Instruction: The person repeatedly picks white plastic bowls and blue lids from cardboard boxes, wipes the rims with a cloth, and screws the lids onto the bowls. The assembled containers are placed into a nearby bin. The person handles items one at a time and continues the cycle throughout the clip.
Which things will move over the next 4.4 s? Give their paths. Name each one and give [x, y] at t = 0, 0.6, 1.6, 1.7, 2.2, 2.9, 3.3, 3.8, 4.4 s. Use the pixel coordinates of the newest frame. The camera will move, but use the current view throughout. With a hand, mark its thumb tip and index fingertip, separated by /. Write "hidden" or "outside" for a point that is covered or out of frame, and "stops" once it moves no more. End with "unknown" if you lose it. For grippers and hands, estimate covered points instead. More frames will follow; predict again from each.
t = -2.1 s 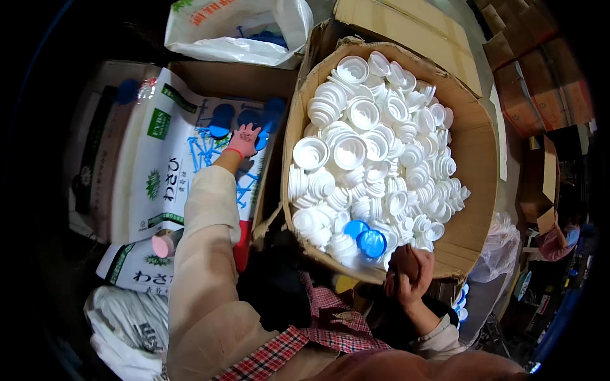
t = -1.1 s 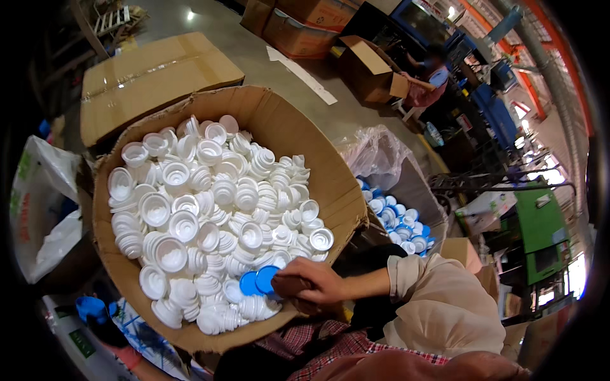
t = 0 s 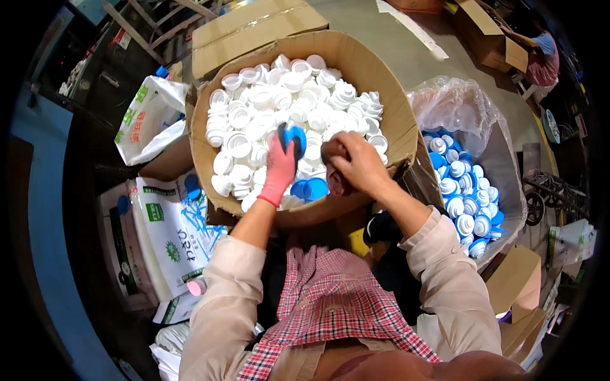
brown cloth: [335, 164] [298, 181] [315, 189] [314, 189] [310, 186] [269, 175] [308, 163] [306, 158] [305, 156]
pair of blue lids: [193, 186] [193, 186] [193, 184] [197, 184] [188, 194] [273, 138] [299, 128] [286, 124] [290, 142]
left hand: [290, 141]/[280, 126] [312, 171]/[305, 148] [202, 183]/[188, 178] [203, 181]/[192, 178] [175, 199]/[178, 194] [243, 137]/[278, 136] [328, 167]/[320, 141] [284, 138]/[285, 127] [288, 150]/[291, 135]
right hand: [335, 159]/[336, 143] [296, 166]/[292, 146] [319, 194]/[312, 176] [319, 192]/[313, 175] [313, 191]/[307, 172] [272, 186]/[258, 173] [303, 153]/[305, 132] [305, 147]/[314, 134] [306, 158]/[301, 138]

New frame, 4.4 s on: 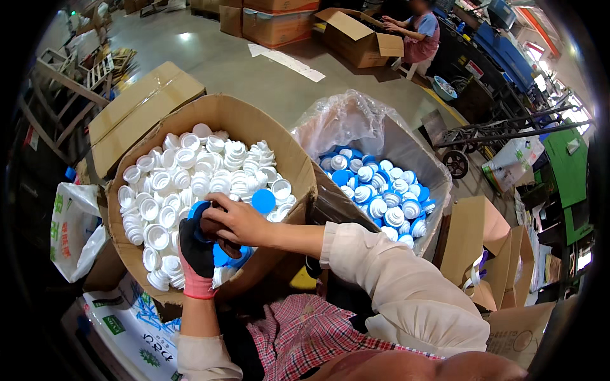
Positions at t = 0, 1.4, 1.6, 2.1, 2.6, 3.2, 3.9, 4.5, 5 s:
brown cloth: [217, 231] [236, 259] [240, 255] [242, 253] [166, 289] [210, 262] [232, 255] [183, 274] [193, 272]
pair of blue lids: [201, 219] [222, 256] [222, 256] [222, 256] hidden hidden hidden hidden hidden
blue lid: [143, 273] [143, 273] [141, 271] [148, 275] [179, 253] [198, 257] [198, 257] hidden hidden
blue lid: [140, 258] [140, 258] [140, 258] [140, 258] [140, 258] [140, 258] [158, 253] [159, 256] [201, 232]
left hand: [201, 230]/[198, 215] [107, 268]/[103, 267] [144, 274]/[132, 272] [140, 270]/[140, 269] [170, 275]/[171, 257] [144, 255]/[131, 239] [155, 256]/[151, 262] [132, 275]/[130, 259] [154, 234]/[196, 219]
right hand: [218, 231]/[207, 216] [231, 256]/[227, 246] [240, 253]/[232, 243] [245, 255]/[234, 241] [176, 293]/[157, 293] [206, 256]/[202, 246] [236, 256]/[229, 243] [198, 278]/[177, 273] [202, 277]/[188, 275]

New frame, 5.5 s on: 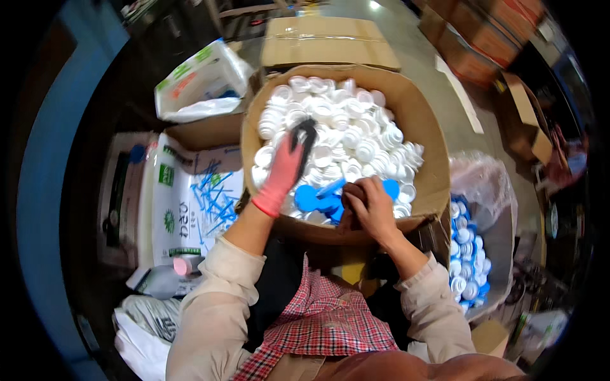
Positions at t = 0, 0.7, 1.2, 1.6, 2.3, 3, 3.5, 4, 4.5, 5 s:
brown cloth: [352, 202] [338, 199] [320, 198] [342, 198] [366, 207] [351, 204] [352, 205] [352, 204] [353, 206] [343, 210]
pair of blue lids: hidden hidden [200, 162] [336, 179] [354, 190] [342, 197] [342, 197] [342, 197] [342, 197] hidden
left hand: [296, 139]/[297, 129] [257, 160]/[249, 155] [198, 164]/[195, 152] [323, 156]/[341, 153] [349, 174]/[353, 161] [327, 166]/[330, 163] [330, 168]/[331, 165] [329, 169]/[330, 165] [332, 170]/[333, 166] [334, 162]/[329, 147]
right hand: [351, 196]/[355, 188] [339, 205]/[340, 189] [320, 216]/[318, 197] [335, 214]/[337, 207] [363, 193]/[371, 187] [347, 204]/[351, 191] [348, 206]/[353, 191] [347, 206]/[352, 192] [347, 207]/[352, 194] [341, 214]/[340, 199]

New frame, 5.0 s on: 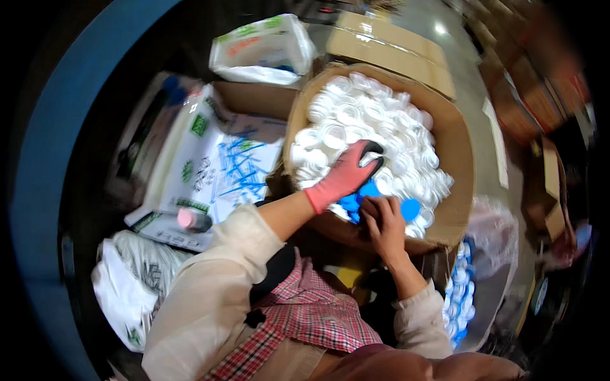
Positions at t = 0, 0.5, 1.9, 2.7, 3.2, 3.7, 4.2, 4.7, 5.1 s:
brown cloth: [372, 211] [359, 220] [397, 197] [406, 205] [397, 211] [425, 196] [381, 227] [391, 165] [383, 129]
blue lid: [177, 96] [175, 100] [388, 170] [400, 198] [383, 182] hidden hidden hidden hidden
blue lid: [171, 84] [171, 84] [171, 84] [171, 84] [360, 135] [362, 154] [366, 176] [324, 124] [330, 117]
left hand: [377, 163]/[377, 148] [183, 107]/[173, 101] [371, 162]/[380, 151] [405, 197]/[408, 189] [365, 134]/[372, 128] [390, 175]/[401, 169] [382, 185]/[385, 175] [308, 104]/[334, 106] [295, 90]/[329, 90]
right hand: [368, 214]/[372, 199] [362, 218]/[365, 204] [397, 189]/[404, 178] [408, 190]/[419, 187] [396, 201]/[405, 195] [414, 192]/[423, 184] [376, 205]/[385, 202] [394, 153]/[402, 147] [358, 138]/[369, 133]

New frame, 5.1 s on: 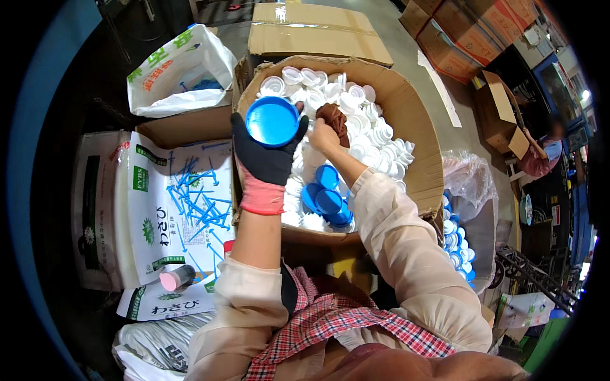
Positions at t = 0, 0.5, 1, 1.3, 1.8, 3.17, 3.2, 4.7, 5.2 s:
blue lid: [272, 121] [324, 144] [355, 154] [351, 159] [378, 168] [397, 176] [395, 177] hidden hidden
white plastic bowl: hidden [355, 132] [416, 163] [425, 170] [426, 183] [398, 185] [396, 185] hidden hidden
blue lid: hidden hidden hidden hidden hidden hidden hidden [322, 203] [324, 189]
left hand: [233, 114]/[270, 99] [294, 125]/[336, 121] [335, 152]/[351, 122] [325, 132]/[366, 141] [389, 179]/[386, 145] [387, 197]/[378, 168] [385, 196]/[374, 170] [315, 136]/[317, 133] [332, 170]/[313, 144]
right hand: [307, 134]/[317, 125] [362, 138]/[370, 134] [425, 188]/[423, 140] [453, 170]/[433, 146] [425, 205]/[434, 160] [425, 157]/[403, 172] [427, 156]/[404, 170] [323, 206]/[322, 183] [330, 188]/[332, 185]

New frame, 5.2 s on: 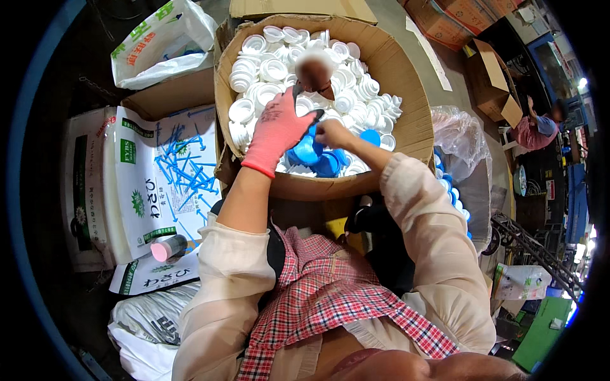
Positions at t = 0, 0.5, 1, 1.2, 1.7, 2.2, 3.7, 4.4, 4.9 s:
blue lid: [309, 139] [305, 85] [348, 106] [364, 112] [361, 113] [355, 108] [369, 121] [375, 127] [442, 159]
white plastic bowl: hidden [339, 123] [376, 106] [389, 114] [382, 160] [415, 131] [376, 128] [376, 135] [444, 166]
left hand: [314, 114]/[293, 91] [302, 88]/[307, 71] [360, 129]/[346, 86] [342, 94]/[364, 91] [368, 126]/[365, 85] [353, 110]/[356, 91] [384, 141]/[378, 97] [366, 131]/[362, 115] [345, 94]/[341, 89]
right hand: [316, 140]/[318, 138] [338, 124]/[347, 124] [375, 133]/[375, 84] [406, 119]/[390, 92] [382, 188]/[378, 153] [410, 160]/[418, 113] [377, 147]/[392, 110] [377, 137]/[377, 115] [443, 162]/[448, 154]

